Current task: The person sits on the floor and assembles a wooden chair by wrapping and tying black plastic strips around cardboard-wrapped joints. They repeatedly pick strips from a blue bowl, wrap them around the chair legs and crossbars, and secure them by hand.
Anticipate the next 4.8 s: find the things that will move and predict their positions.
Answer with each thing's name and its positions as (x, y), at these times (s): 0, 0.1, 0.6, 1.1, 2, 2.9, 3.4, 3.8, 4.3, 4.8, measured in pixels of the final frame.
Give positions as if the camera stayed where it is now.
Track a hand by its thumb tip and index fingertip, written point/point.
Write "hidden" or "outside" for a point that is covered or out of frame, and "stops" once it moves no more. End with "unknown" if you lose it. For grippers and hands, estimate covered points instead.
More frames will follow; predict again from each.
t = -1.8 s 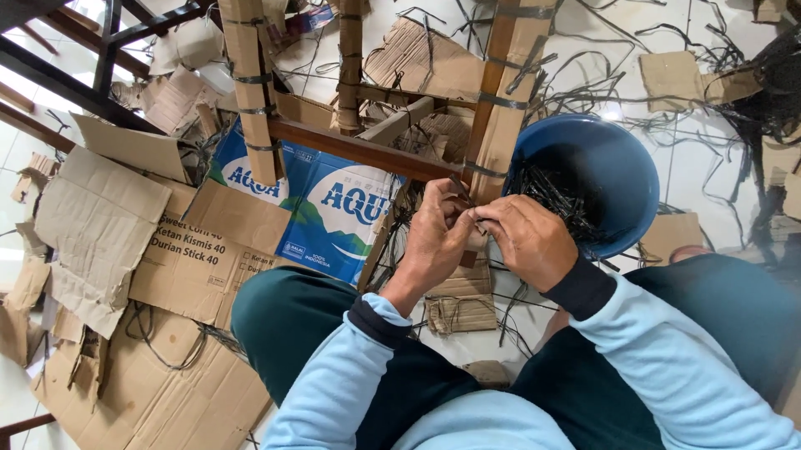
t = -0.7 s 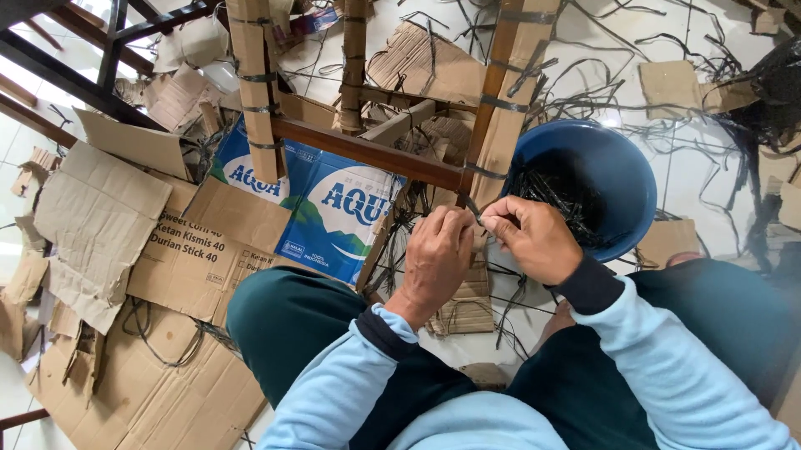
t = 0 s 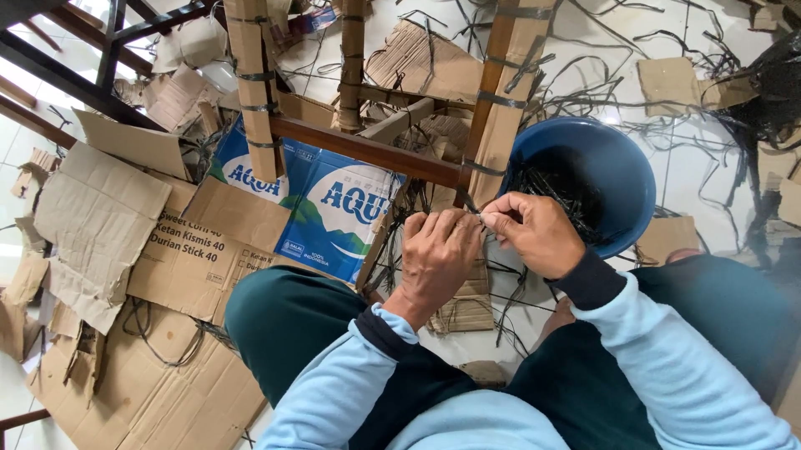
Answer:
flat rectangular cardboard piece: (463, 299) (463, 299) (463, 299) (463, 299) (463, 299) (463, 299) (463, 299) (463, 299) (418, 313) (419, 323)
left hand: (477, 223)/(475, 221) (474, 223)/(475, 220) (470, 222)/(471, 219) (458, 232)/(461, 228) (423, 197)/(429, 211) (260, 175)/(258, 163) (244, 145)/(253, 141) (334, 147)/(346, 151) (325, 169)/(343, 164) (339, 200)/(340, 207)
right hand: (485, 214)/(483, 218) (483, 214)/(484, 217) (488, 211)/(487, 218) (497, 205)/(504, 216) (507, 199)/(505, 191) (502, 246)/(495, 243) (486, 299)/(507, 284) (437, 295)/(444, 281) (383, 290)/(383, 292) (386, 307)/(392, 296)

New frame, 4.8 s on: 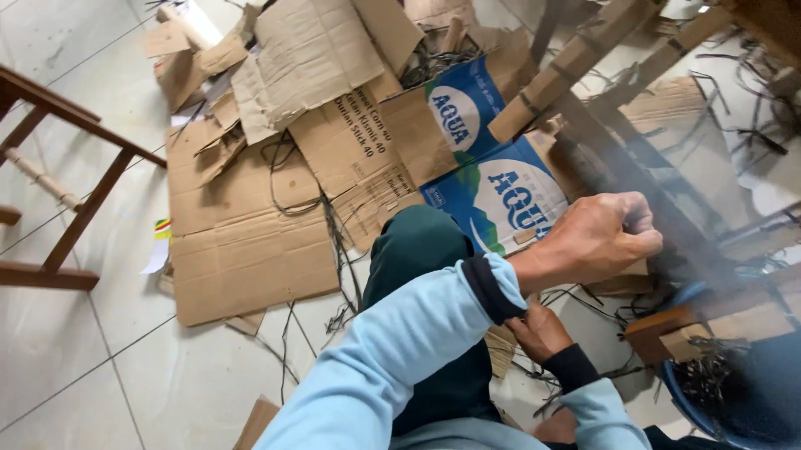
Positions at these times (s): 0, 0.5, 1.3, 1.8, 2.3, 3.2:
flat rectangular cardboard piece: (501, 347) (502, 316) stops
left hand: (652, 238)/(637, 241) (628, 197)/(611, 206) (659, 199)/(642, 217) (679, 249)/(660, 256) (665, 264)/(635, 223) (623, 333)/(644, 285)
right hand: (505, 320)/(510, 313) (533, 334)/(526, 314) (521, 364)/(525, 350) (541, 369)/(547, 355) (554, 359)/(559, 341) (493, 333)/(502, 308)

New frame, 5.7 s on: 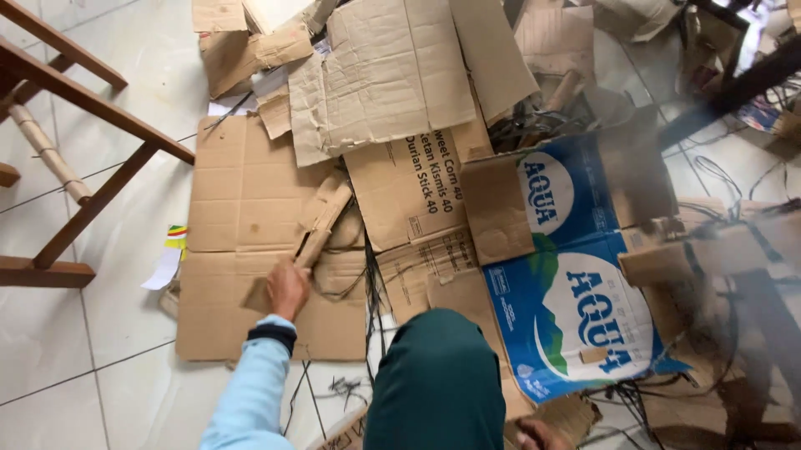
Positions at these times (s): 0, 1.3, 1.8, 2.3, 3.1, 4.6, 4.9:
long torn cardboard piece: (315, 231) outside outside outside outside outside outside
left hand: (304, 266)/(295, 262) outside outside (799, 335)/outside outside outside outside
right hand: (517, 432)/(516, 420) outside outside outside outside outside outside

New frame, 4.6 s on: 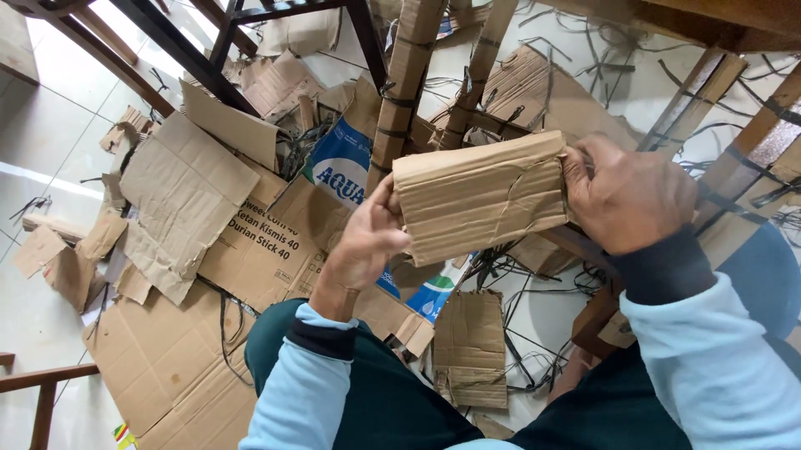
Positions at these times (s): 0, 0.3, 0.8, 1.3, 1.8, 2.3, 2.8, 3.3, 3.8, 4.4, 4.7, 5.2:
long torn cardboard piece: (482, 196) (465, 197) (477, 197) (488, 181) (510, 166) (507, 173) (501, 181) (495, 167) (484, 188) (456, 186) (438, 183) (422, 211)
left hand: (410, 242)/(412, 169) (414, 198)/(419, 167) (422, 188)/(429, 164) (412, 182)/(423, 178) (425, 198)/(420, 177) (426, 213)/(421, 193) (398, 187)/(406, 180) (409, 196)/(400, 164) (397, 191)/(389, 184) (372, 180)/(374, 179) (371, 180)/(357, 184) (352, 183)/(368, 167)
right hand: (568, 143)/(587, 148) (550, 163)/(569, 173) (571, 180)/(551, 138) (542, 183)/(558, 160) (586, 142)/(578, 137) (586, 141)/(579, 132) (575, 148)/(571, 140) (578, 142)/(579, 143) (571, 155)/(570, 146) (531, 193)/(544, 142) (522, 214)/(532, 167) (490, 253)/(487, 260)

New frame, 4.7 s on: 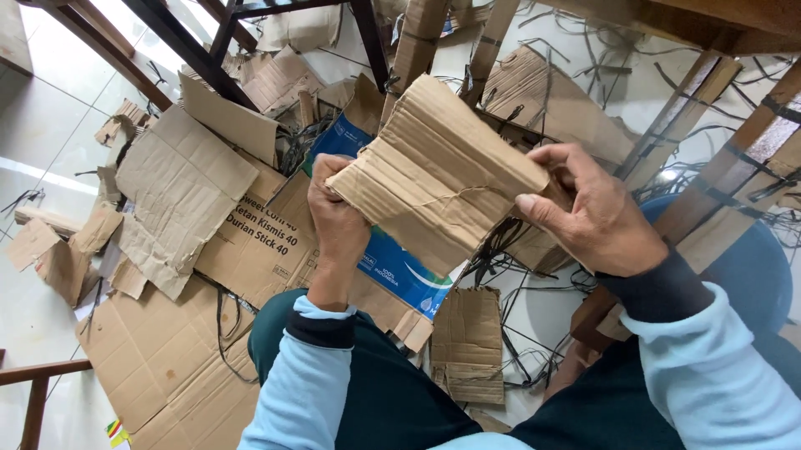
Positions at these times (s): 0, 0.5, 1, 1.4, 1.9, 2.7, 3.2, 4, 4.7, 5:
long torn cardboard piece: (438, 175) (422, 203) (436, 215) (474, 230) (517, 220) (499, 215) (497, 207) (496, 197) (498, 191) (501, 191)
small corrugated cardboard scrap: hidden hidden (362, 162) (349, 179) (379, 207) (437, 260) stops
left hand: (372, 172)/(358, 176) (353, 175)/(369, 159) (347, 162)/(354, 147) (313, 166)/(320, 159) (425, 189)/(424, 234) (490, 278)/(488, 268) (515, 242)/(499, 231) (476, 210)/(485, 221) (454, 157)/(444, 171) (458, 154)/(452, 166)
right hand: (520, 206)/(531, 160) (489, 244)/(486, 252) (500, 254)/(518, 275) (523, 262)/(526, 280) (534, 186)/(519, 194) (515, 180)/(522, 185) (518, 181)/(524, 156) (537, 213)/(536, 168) (523, 225)/(536, 173) (532, 215)/(540, 184)

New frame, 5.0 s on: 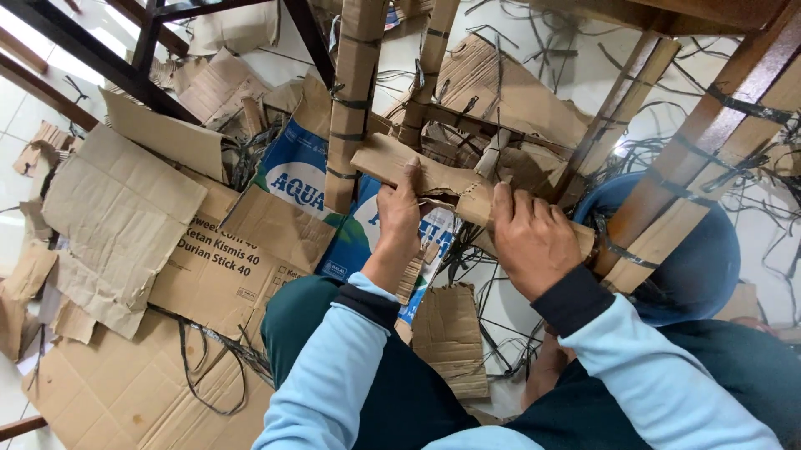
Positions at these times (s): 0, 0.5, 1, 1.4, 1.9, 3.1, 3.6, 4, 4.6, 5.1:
black plastic strip: hidden hidden hidden hidden hidden hidden hidden hidden (798, 193) (667, 302)
left hand: (418, 159)/(413, 170) (452, 223)/(479, 166) (483, 218)/(500, 189) (517, 221)/(525, 212) (528, 243)/(544, 214) (526, 243)/(541, 233) (534, 244)/(548, 235) (535, 245)/(547, 238) (532, 247)/(550, 230) (555, 256)/(564, 220)
right hand: (498, 215)/(504, 184) (507, 213)/(505, 198) (533, 219)/(536, 205) (516, 287)/(526, 243) (529, 311)/(534, 282) (682, 248)/(658, 230) (645, 263)/(643, 254) (620, 285)/(620, 283) (795, 206)/(779, 205) (586, 302)/(584, 300)

